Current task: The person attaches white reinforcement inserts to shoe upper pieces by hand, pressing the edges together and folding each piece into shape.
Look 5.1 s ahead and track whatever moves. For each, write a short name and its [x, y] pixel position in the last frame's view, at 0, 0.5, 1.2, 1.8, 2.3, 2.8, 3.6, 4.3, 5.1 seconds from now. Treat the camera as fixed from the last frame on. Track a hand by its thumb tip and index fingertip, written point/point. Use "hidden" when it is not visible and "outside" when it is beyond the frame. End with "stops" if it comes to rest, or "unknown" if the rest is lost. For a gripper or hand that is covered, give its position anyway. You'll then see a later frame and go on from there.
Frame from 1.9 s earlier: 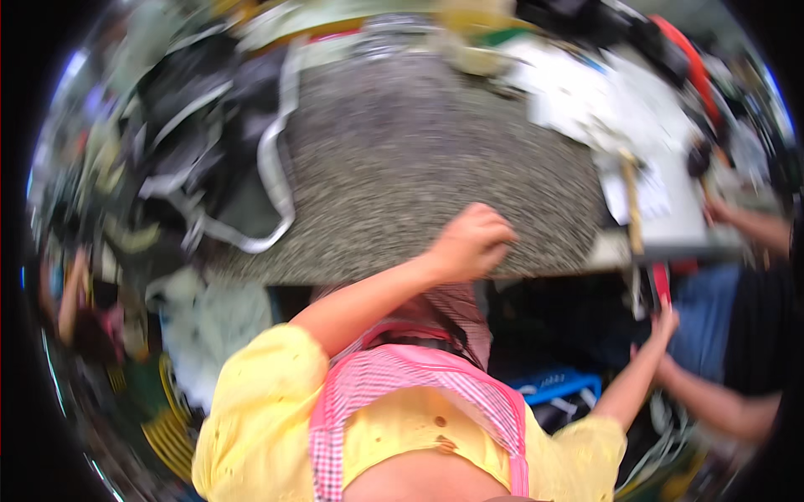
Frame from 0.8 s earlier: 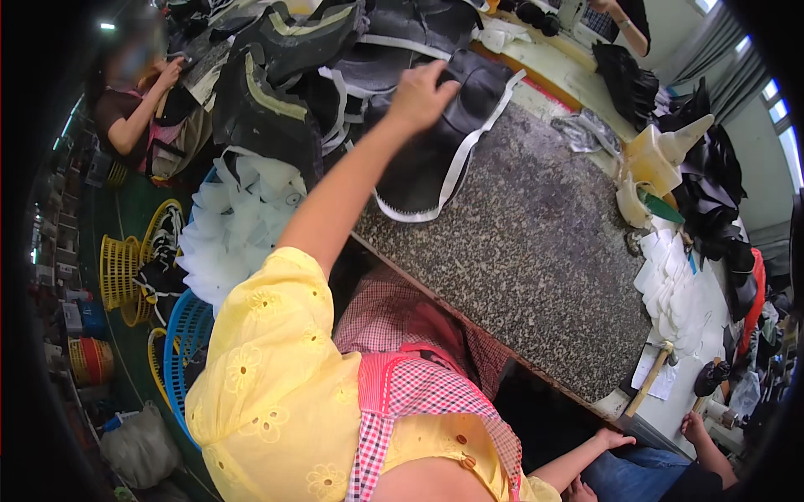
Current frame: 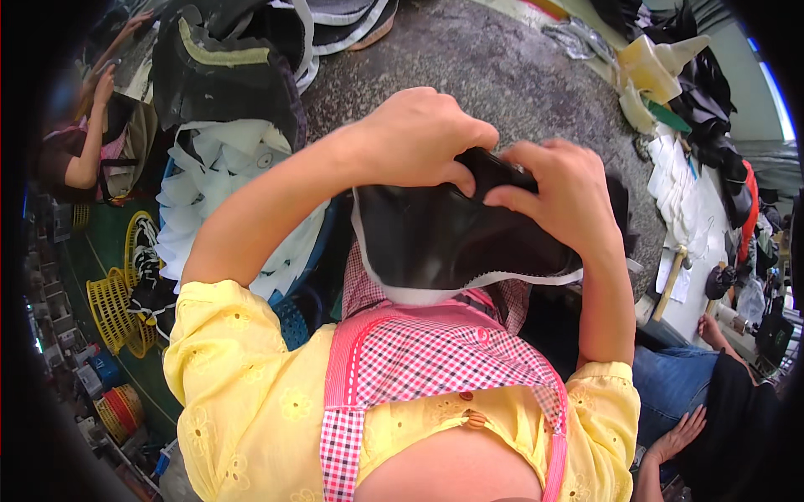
black shoe upper with white trim and fleece lining: [459, 238] [492, 272] [501, 253] [507, 253] [518, 254] [521, 258] [568, 258] [538, 319] [576, 174]
left hand: [466, 182]/[471, 149] [489, 250]/[492, 228] [465, 201]/[489, 148] [519, 161]/[492, 180] [534, 180]/[525, 179] [521, 142]/[508, 184] [511, 370]/[511, 291] [537, 356]/[535, 276] [549, 153]/[532, 128]
right hand: [498, 201]/[513, 160] [511, 246]/[525, 235] [540, 228]/[549, 219] [532, 211]/[547, 208] [547, 199]/[545, 197] [542, 222]/[554, 223] [574, 350]/[561, 317] [581, 322]/[586, 281] [633, 214]/[608, 169]

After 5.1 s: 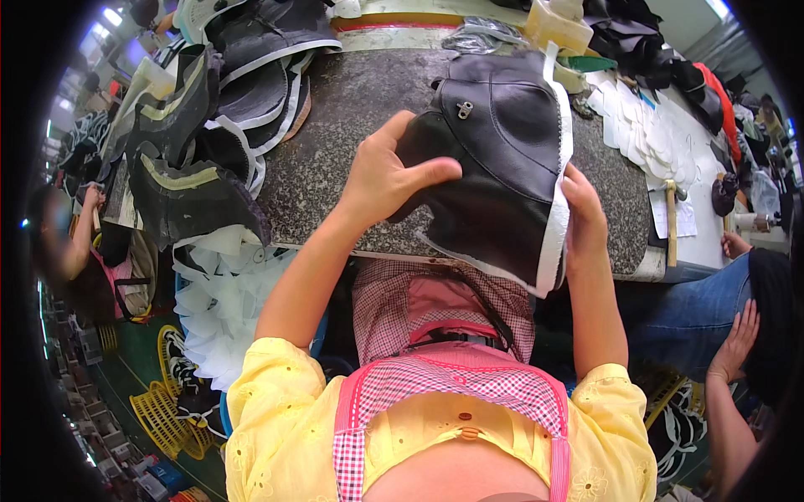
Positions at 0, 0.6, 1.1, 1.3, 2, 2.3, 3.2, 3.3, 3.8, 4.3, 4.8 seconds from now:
black shoe upper with white trim and fleece lining: [496, 169] [446, 107] [435, 280] [435, 270] [449, 269] [445, 218] [484, 224] [494, 236] [497, 236] [502, 253] [615, 454]
left hand: [455, 164]/[436, 148] [416, 136]/[360, 59] [439, 246]/[427, 218] [428, 248]/[413, 216] [438, 203]/[418, 208] [406, 153]/[399, 169] [470, 157]/[449, 133] [469, 155]/[451, 143] [466, 143]/[462, 143] [470, 148]/[512, 161] [569, 247]/[572, 245]
right hand: [568, 178]/[535, 147] [547, 114]/[542, 76] [491, 213]/[492, 188] [508, 216]/[506, 194] [508, 177]/[516, 164] [533, 223]/[557, 167] [551, 235]/[542, 211] [559, 241]/[548, 213] [566, 241]/[554, 216] [581, 249]/[568, 225] [641, 484]/[651, 470]

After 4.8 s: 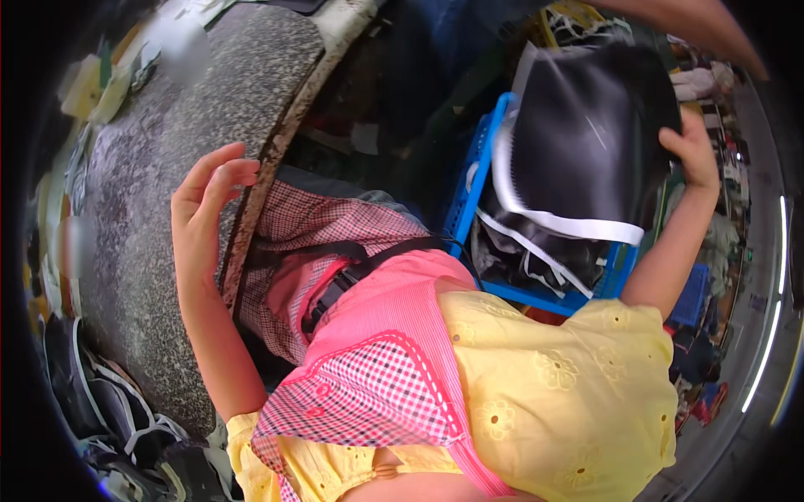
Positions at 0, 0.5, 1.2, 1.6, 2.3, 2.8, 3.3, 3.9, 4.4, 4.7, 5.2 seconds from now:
black shoe upper with white trim and fleece lining: [584, 144] [520, 191] hidden hidden hidden hidden hidden hidden hidden hidden hidden
black shoe upper with white trim and pull tab: [74, 381] [74, 381] [74, 381] [72, 371] hidden hidden [123, 400] [131, 388] [123, 353] [123, 338] [127, 313]
left hand: [213, 168]/[232, 149] [152, 218]/[158, 194] [130, 448]/[113, 468] [149, 456]/[134, 461] [157, 447]/[138, 460] unknown
right hand: [650, 135]/[639, 111] [477, 54]/[470, 36] [169, 345]/[150, 340] [73, 311]/[84, 320] unknown

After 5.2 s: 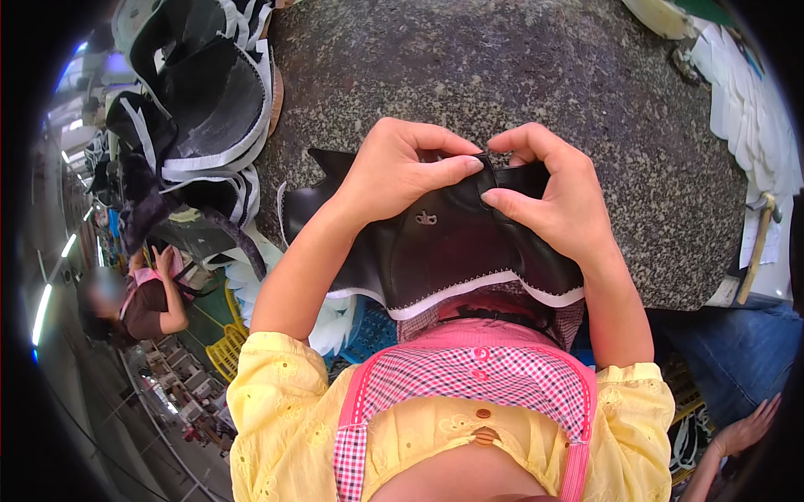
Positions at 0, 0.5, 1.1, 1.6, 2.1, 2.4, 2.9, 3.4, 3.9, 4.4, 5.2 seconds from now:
black shoe upper with white trim and pull tab: [433, 238] [446, 244] [437, 244] [431, 249] [392, 245] [402, 236] [406, 228] [423, 242] [435, 251] [547, 211] [543, 166]
left hand: [473, 164]/[473, 154] [465, 169]/[469, 160] [470, 170]/[473, 163] [484, 194]/[477, 132] [505, 214]/[506, 187] [508, 203]/[511, 181] [505, 195]/[497, 179] [513, 190]/[503, 190] [507, 182]/[491, 194] [490, 79]/[517, 109] [500, 275]/[516, 211]
right hand: [493, 190]/[504, 144] [487, 201]/[493, 174] [486, 204]/[493, 183] [494, 203]/[508, 196] [527, 205]/[540, 186] [527, 196]/[542, 177] [524, 187]/[539, 178] [525, 183]/[536, 182] [517, 187]/[532, 190] [665, 227]/[680, 163] [753, 123]/[774, 127]

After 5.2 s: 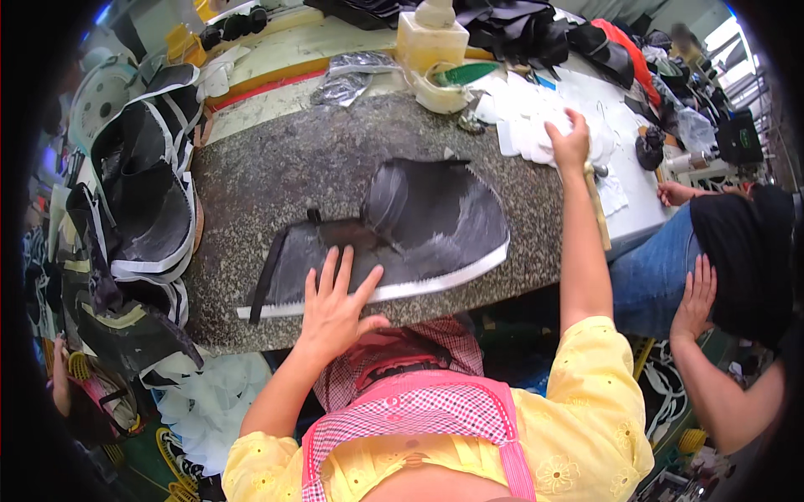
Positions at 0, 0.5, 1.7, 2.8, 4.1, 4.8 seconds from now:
black shoe upper with white trim and pull tab: [389, 241] [375, 243] [375, 243] [375, 243] [387, 269] [371, 320]
white semicircular reinforcement insert: hidden [578, 131] [331, 284] [331, 286] [342, 311] hidden
left hand: [384, 324]/[376, 272] [457, 267]/[450, 226] [307, 302]/[309, 286] [346, 346]/[312, 282] [323, 338]/[323, 315] [338, 360]/[295, 347]
right hand: [538, 127]/[558, 115] [599, 140]/[595, 138] [360, 278]/[366, 271] [354, 282]/[362, 263] [376, 351]/[358, 296] [362, 347]/[360, 329]

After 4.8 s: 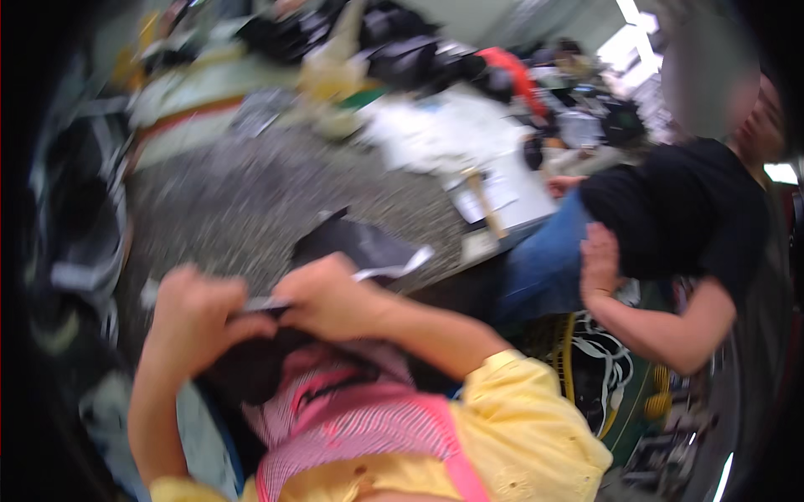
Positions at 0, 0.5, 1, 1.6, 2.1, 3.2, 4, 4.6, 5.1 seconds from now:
black shoe upper with white trim and pull tab: [295, 307] [248, 362] [282, 265] [288, 280] [276, 276] [278, 281] [294, 305] [284, 307] [281, 311]
white semicircular reinforcement insert: hidden hidden hidden hidden hidden hidden [285, 258] [290, 268] [295, 276]
left hand: [267, 335]/[226, 322] [268, 262]/[232, 272] [289, 261]/[244, 216] [286, 264]/[297, 234] [269, 241]/[268, 219] [263, 243]/[265, 231] [282, 285]/[284, 280] [280, 284]/[281, 280] [300, 335]/[295, 342]
right hand: [289, 329]/[286, 311] [333, 368]/[306, 357] [312, 229]/[309, 231] [321, 239]/[305, 244] [289, 240]/[285, 228] [306, 228]/[293, 226] [290, 255]/[291, 252] [294, 257]/[293, 255] [309, 258]/[310, 270]

